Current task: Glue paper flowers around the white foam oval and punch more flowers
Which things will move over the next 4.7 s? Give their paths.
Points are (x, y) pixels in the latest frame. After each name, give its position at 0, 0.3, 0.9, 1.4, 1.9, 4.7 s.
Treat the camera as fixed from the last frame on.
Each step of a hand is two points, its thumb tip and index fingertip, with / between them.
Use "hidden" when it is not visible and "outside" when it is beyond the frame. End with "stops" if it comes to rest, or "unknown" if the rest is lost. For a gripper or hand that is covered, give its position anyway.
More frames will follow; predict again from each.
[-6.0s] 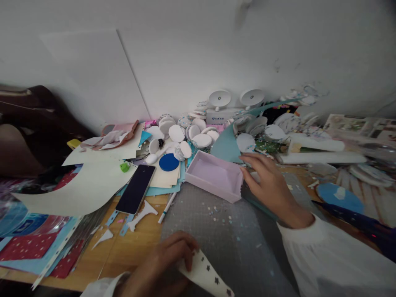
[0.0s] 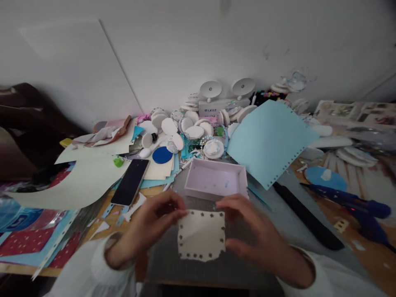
small cream paper piece with punched holes: (201, 235) (207, 239) (207, 240) (207, 241) (211, 239) (201, 231)
long black craft knife: (307, 216) (307, 216) (307, 216) (307, 216) (307, 216) (249, 243)
left hand: (187, 209)/(183, 213) (201, 223)/(203, 219) (201, 224)/(205, 220) (199, 229)/(205, 221) (199, 237)/(204, 221) (194, 234)/(205, 213)
right hand: (225, 234)/(219, 209) (218, 222)/(218, 231) (221, 225)/(211, 222) (225, 230)/(211, 221) (235, 239)/(221, 226) (275, 264)/(241, 241)

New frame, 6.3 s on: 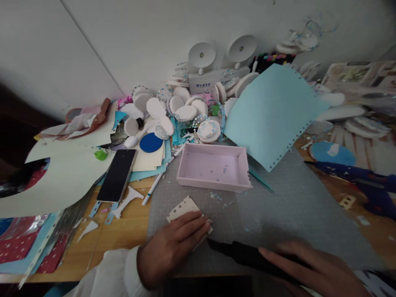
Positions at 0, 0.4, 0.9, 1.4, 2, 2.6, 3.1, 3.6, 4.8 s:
light blue paper sheet with punched edges: (275, 114) (275, 114) (275, 114) (275, 114) (275, 114) (275, 114) (275, 114) (275, 114) (61, 48)
small cream paper piece with punched holes: (187, 216) (195, 223) (198, 225) (197, 224) (190, 222) (185, 230) stops
long black craft knife: (260, 259) (252, 241) (251, 234) (238, 220) (229, 210) (278, 209) (323, 208) (326, 214) (326, 214)
left hand: (196, 244)/(212, 227) (191, 235)/(205, 218) (191, 232)/(203, 216) (188, 232)/(204, 219) (187, 235)/(204, 221) (174, 212)/(183, 199) (131, 166)/(110, 156) (133, 173)/(120, 158) (83, 118)/(70, 101)
right hand: (282, 274)/(260, 250) (271, 257)/(249, 237) (267, 254)/(248, 231) (245, 232)/(230, 215) (227, 219)/(218, 201) unknown

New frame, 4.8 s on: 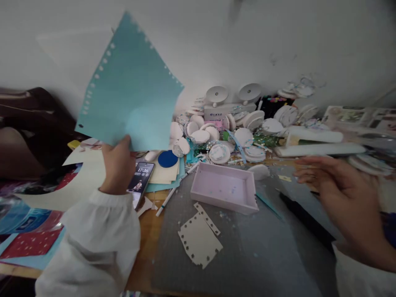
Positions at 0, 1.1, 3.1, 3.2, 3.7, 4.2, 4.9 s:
light blue paper sheet with punched edges: (130, 92) (137, 139) (143, 134) (146, 132) stops
small cream paper piece with punched holes: (200, 239) (200, 239) (200, 239) (200, 239) (200, 239) (200, 239) (176, 244)
pale pink rectangular tray: (224, 187) (223, 186) (239, 215) (239, 215) (234, 205) (226, 196) (226, 196)
small green flower paper punch: hidden hidden hidden hidden (105, 172) (254, 267) (276, 261)
right hand: (311, 170)/(300, 161) (244, 214)/(237, 204) (281, 243)/(264, 237) (282, 247)/(263, 239) (269, 234)/(255, 225) (249, 274)/(234, 248) (261, 274)/(255, 247)

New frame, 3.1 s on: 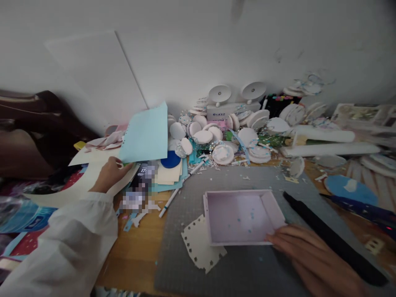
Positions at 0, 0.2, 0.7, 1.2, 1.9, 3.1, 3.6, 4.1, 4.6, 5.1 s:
small cream paper piece with punched holes: (200, 245) (200, 245) (200, 245) (200, 245) (178, 245) (212, 223) (214, 223) (214, 207) (206, 200) (209, 204)
pale pink rectangular tray: (243, 217) (243, 217) (238, 208) (230, 198) stops
small green flower paper punch: hidden hidden (110, 173) (259, 274) (284, 267) (238, 211) (242, 217) (237, 209) (230, 205) (244, 199)
left hand: (133, 165)/(121, 164) (139, 159)/(125, 157) (118, 173)/(109, 167) (233, 281)/(240, 257) (178, 244)/(174, 241) (217, 209)/(216, 218) (216, 210)/(213, 217) (210, 199)/(217, 202) (233, 208)/(221, 203) (220, 206)/(225, 191)
right hand: (288, 248)/(269, 241) (289, 252)/(269, 243) (275, 238)/(261, 229) (254, 279)/(239, 252) (268, 280)/(261, 251) (228, 227)/(244, 218) (229, 224)/(241, 223) (229, 216)/(231, 209) (229, 215)/(226, 202) (233, 213)/(241, 200)

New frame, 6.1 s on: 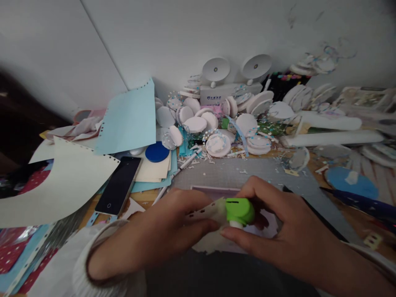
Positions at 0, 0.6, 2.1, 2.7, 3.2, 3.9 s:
small cream paper piece with punched holes: (212, 227) (213, 231) (209, 246) (211, 265) (211, 269) (213, 245)
small green flower paper punch: (239, 211) (237, 212) (233, 230) (240, 247) stops
left hand: (214, 221)/(221, 223) (212, 213)/(220, 222) (219, 230)/(219, 248) (228, 250)/(223, 262) (222, 247)/(216, 263) outside/(235, 239)
right hand: (227, 225)/(244, 216) (229, 227)/(237, 214) (220, 251)/(235, 228) (223, 265)/(247, 263) (223, 248)/(248, 259) (222, 261)/(239, 262)

